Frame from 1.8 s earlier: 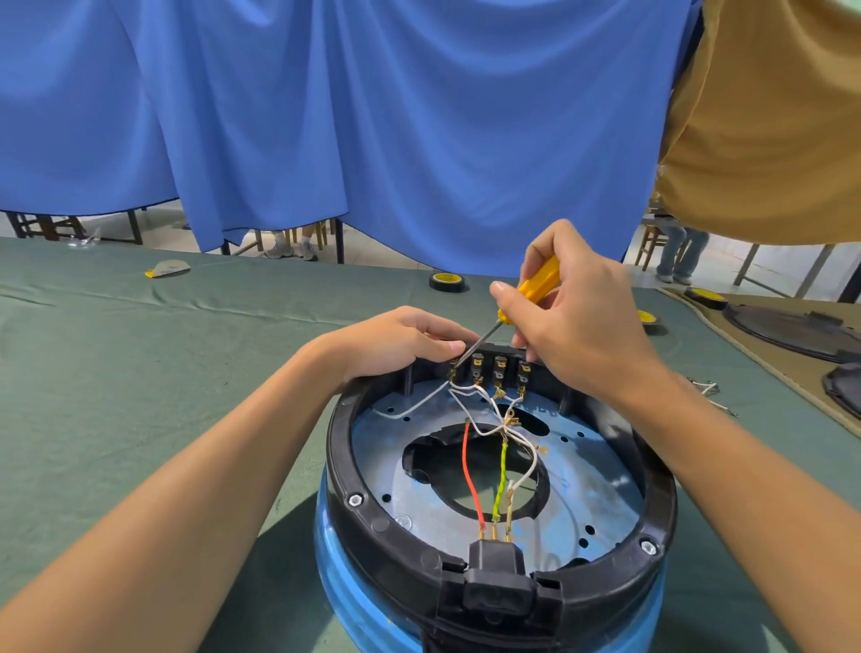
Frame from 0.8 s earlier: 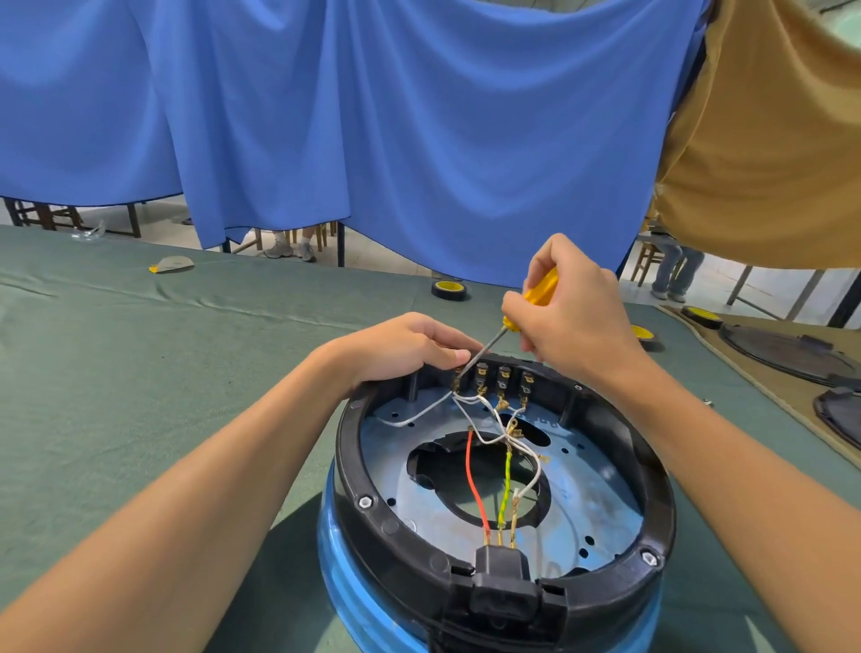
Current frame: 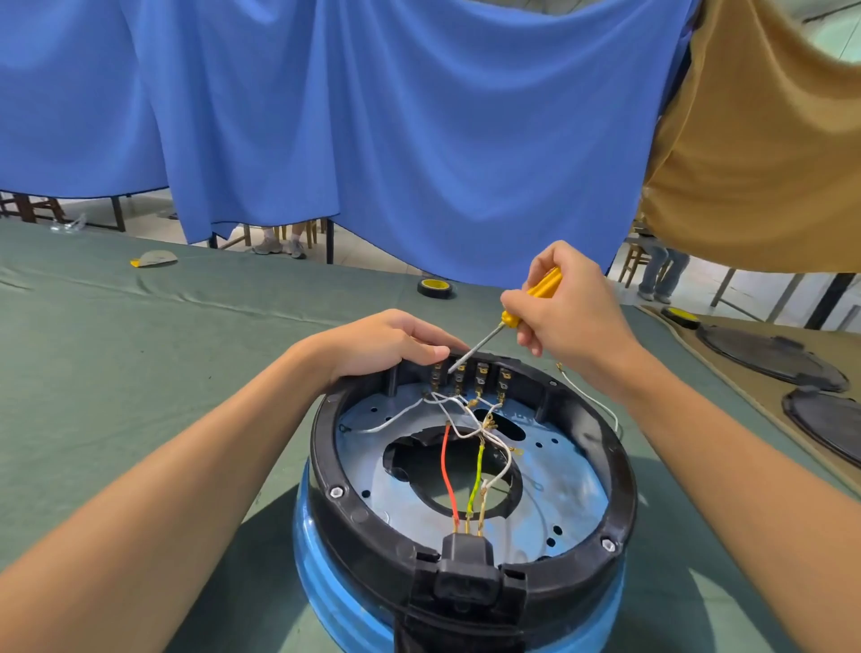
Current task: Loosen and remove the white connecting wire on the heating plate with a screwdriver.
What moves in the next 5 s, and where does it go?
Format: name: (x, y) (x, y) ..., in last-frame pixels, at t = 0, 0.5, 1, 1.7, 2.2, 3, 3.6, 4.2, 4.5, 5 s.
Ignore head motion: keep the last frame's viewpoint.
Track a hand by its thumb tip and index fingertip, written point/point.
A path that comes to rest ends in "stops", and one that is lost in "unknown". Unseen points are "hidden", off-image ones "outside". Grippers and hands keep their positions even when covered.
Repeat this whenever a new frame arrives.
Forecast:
yellow-handled screwdriver: (514, 314) (524, 262) (459, 370) (658, 338) (706, 389) (709, 368) (559, 315) (536, 334) (535, 346) (530, 325)
black and blue electric cooker base: (468, 495) (468, 494) (469, 492) (438, 467) (423, 467) (424, 476) (445, 487) stops
white connecting wire: (426, 399) (426, 399) (429, 397) (602, 359) (683, 420) (697, 448) stops
left hand: (442, 353)/(474, 354) (442, 354)/(470, 355) (446, 356)/(472, 364) (415, 337)/(436, 339) (438, 336)/(446, 338) (444, 347)/(452, 339) (461, 343)/(473, 340) (469, 342)/(472, 347) (467, 341)/(469, 346) (468, 341)/(466, 351)
right hand: (509, 297)/(531, 286) (490, 273)/(479, 228) (446, 392)/(441, 386) (617, 362)/(618, 359) (673, 424)/(672, 416) (666, 336)/(651, 337) (558, 251)/(584, 286) (538, 282)/(557, 305) (542, 299)/(562, 321) (529, 295)/(553, 311)

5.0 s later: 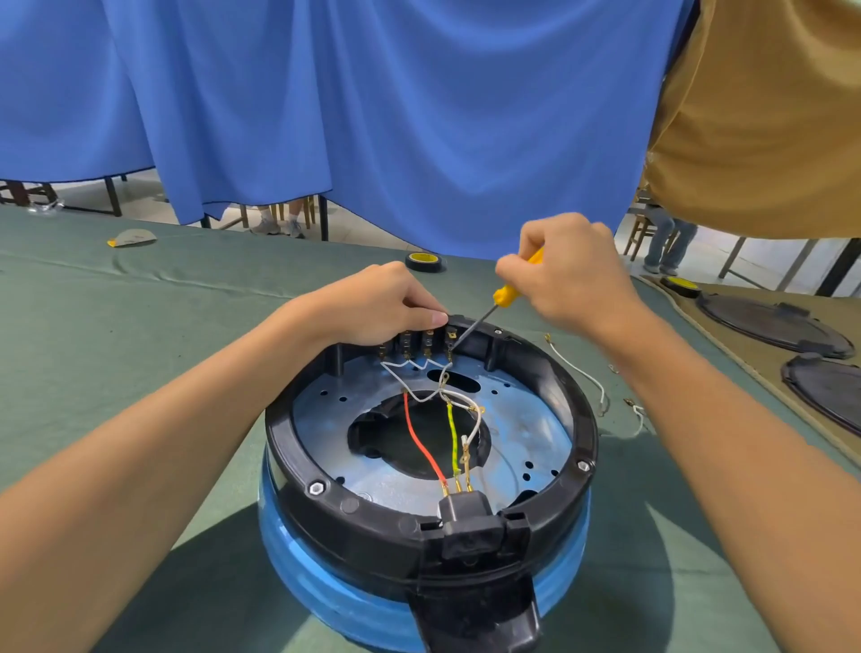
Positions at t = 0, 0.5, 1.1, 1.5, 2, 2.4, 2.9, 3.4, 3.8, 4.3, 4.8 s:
yellow-handled screwdriver: (507, 294) (521, 306) (494, 309) (512, 301) (492, 311) (498, 310) (480, 305) (483, 288) (487, 289) (475, 278) (490, 290)
right hand: (506, 261)/(531, 277) (531, 264)/(555, 293) (494, 282)/(516, 298) (516, 257)/(546, 282) (495, 260)/(525, 299) (511, 263)/(537, 302) (482, 259)/(514, 286) (485, 245)/(509, 266) (487, 250)/(514, 268) (473, 245)/(497, 254) (498, 256)/(508, 275)

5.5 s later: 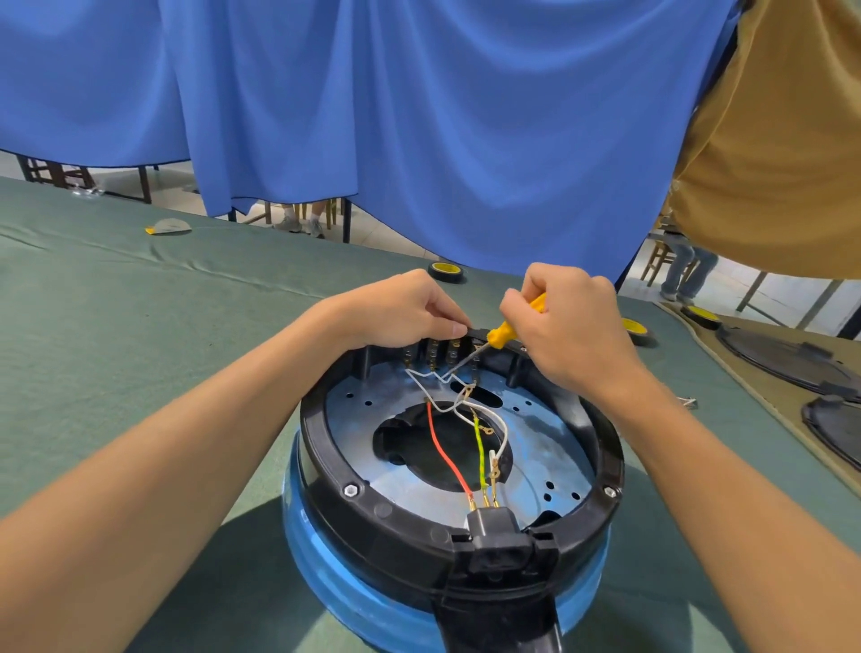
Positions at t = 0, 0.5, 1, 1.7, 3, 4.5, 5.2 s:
yellow-handled screwdriver: (500, 335) (506, 328) (499, 333) (496, 312) (493, 341) (475, 305) (469, 297)
left hand: (464, 326)/(475, 329) (426, 326)/(436, 329) (424, 331)/(438, 327) (424, 332)/(437, 328) (426, 329)/(443, 329) (421, 325)/(427, 327) (420, 325)/(429, 327)
right hand: (511, 289)/(534, 318) (514, 274)/(530, 320) (499, 283)/(519, 334) (496, 289)/(517, 312) (499, 295)/(529, 333) (474, 270)/(507, 297) (466, 279)/(495, 292)

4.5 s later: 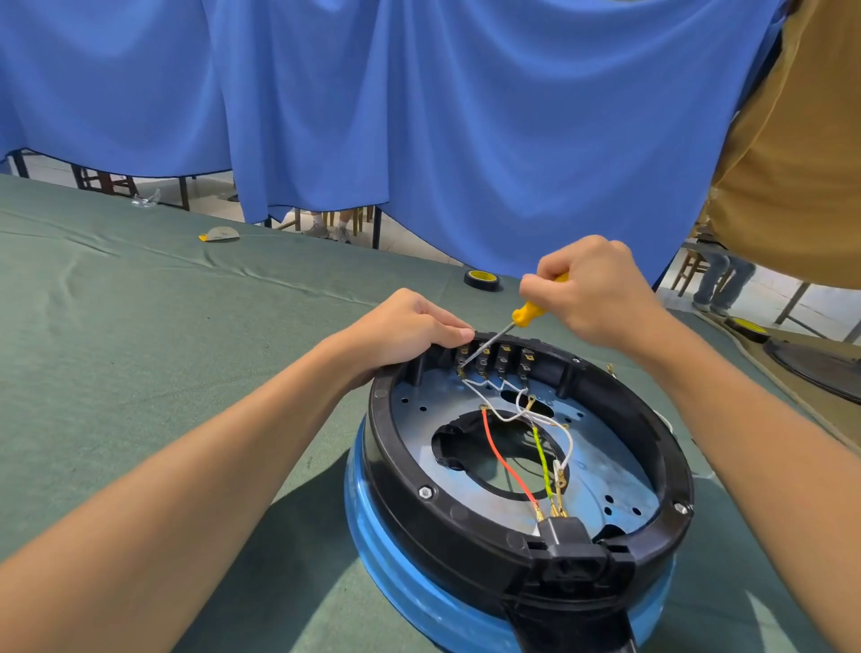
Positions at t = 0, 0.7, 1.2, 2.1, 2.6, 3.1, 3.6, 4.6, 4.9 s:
yellow-handled screwdriver: (527, 314) (521, 305) (543, 310) (607, 336) (613, 345) (594, 325) (604, 323) (619, 318) (599, 340)
black and blue electric cooker base: (522, 485) (516, 487) (518, 490) (507, 468) (492, 416) (495, 407) (496, 401) (494, 409) (493, 408)
left hand: (472, 333)/(477, 334) (471, 332)/(479, 335) (475, 334)/(482, 338) (459, 323)/(468, 326) (411, 307)/(433, 284) (419, 296)/(420, 299) (412, 307)/(433, 285) (555, 357)/(526, 363) (535, 346)/(496, 318)
right hand: (527, 279)/(560, 306) (517, 288)/(548, 301) (543, 278)/(580, 300) (623, 293)/(625, 356) (642, 306)/(617, 352) (623, 295)/(594, 334) (642, 297)/(614, 341) (659, 290)/(627, 332) (637, 310)/(608, 356)

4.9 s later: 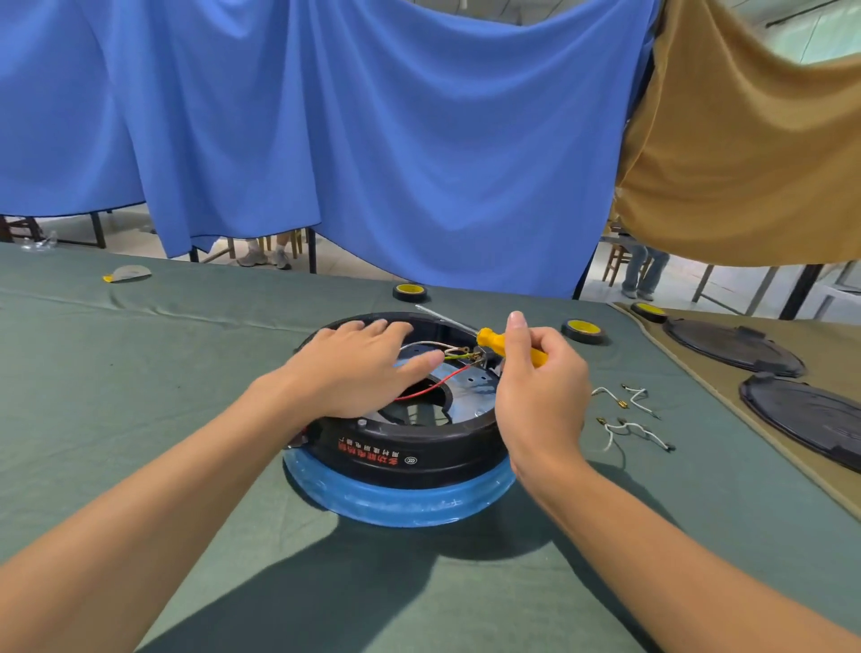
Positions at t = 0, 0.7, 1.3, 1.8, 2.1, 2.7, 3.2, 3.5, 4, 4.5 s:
yellow-handled screwdriver: (492, 341) (527, 355) (519, 367) (514, 368) (513, 366) (510, 366) (520, 352) (520, 349) (516, 357) (511, 358)
left hand: (439, 353)/(409, 330) (467, 365)/(445, 309) (466, 385)/(465, 324) (459, 372)/(476, 323) (459, 368)/(475, 323) (455, 365)/(466, 321) stops
right hand: (521, 310)/(502, 355) (535, 329)/(528, 352) (498, 356)/(519, 360) (496, 355)/(503, 371) (495, 354)/(502, 370) (493, 354)/(517, 387) (514, 340)/(519, 358) (517, 335)/(526, 365) (519, 337)/(530, 367) (505, 349)/(514, 368)

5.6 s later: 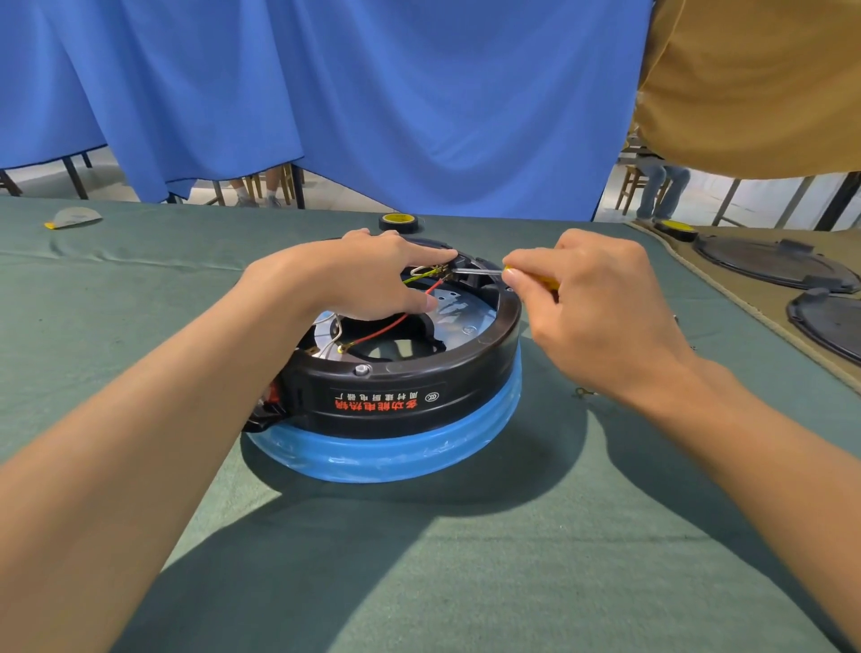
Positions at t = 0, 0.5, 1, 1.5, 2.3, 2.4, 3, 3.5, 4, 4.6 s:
yellow-handled screwdriver: (511, 275) (511, 283) (515, 282) (512, 283) (553, 265) (568, 250) (689, 158) (697, 172) (613, 218) (516, 282)
red wire: (397, 320) (397, 320) (397, 320) (397, 320) (383, 337) (384, 335) (595, 264) (652, 426) (616, 427) (616, 427)
left hand: (441, 294)/(459, 243) (443, 294)/(461, 242) (448, 318)/(458, 242) (450, 326)/(459, 244) (438, 313)/(413, 265) (424, 321)/(396, 305) (601, 260)/(568, 277) (584, 440)/(567, 434) (487, 256)/(460, 242) (420, 294)/(426, 250)
right hand: (509, 263)/(515, 285) (515, 270)/(512, 291) (516, 267)/(513, 291) (512, 267)/(514, 297) (564, 250)/(543, 259) (579, 230)/(555, 235) (702, 136)/(683, 157) (705, 152)/(681, 175) (616, 193)/(602, 224) (507, 259)/(500, 277)

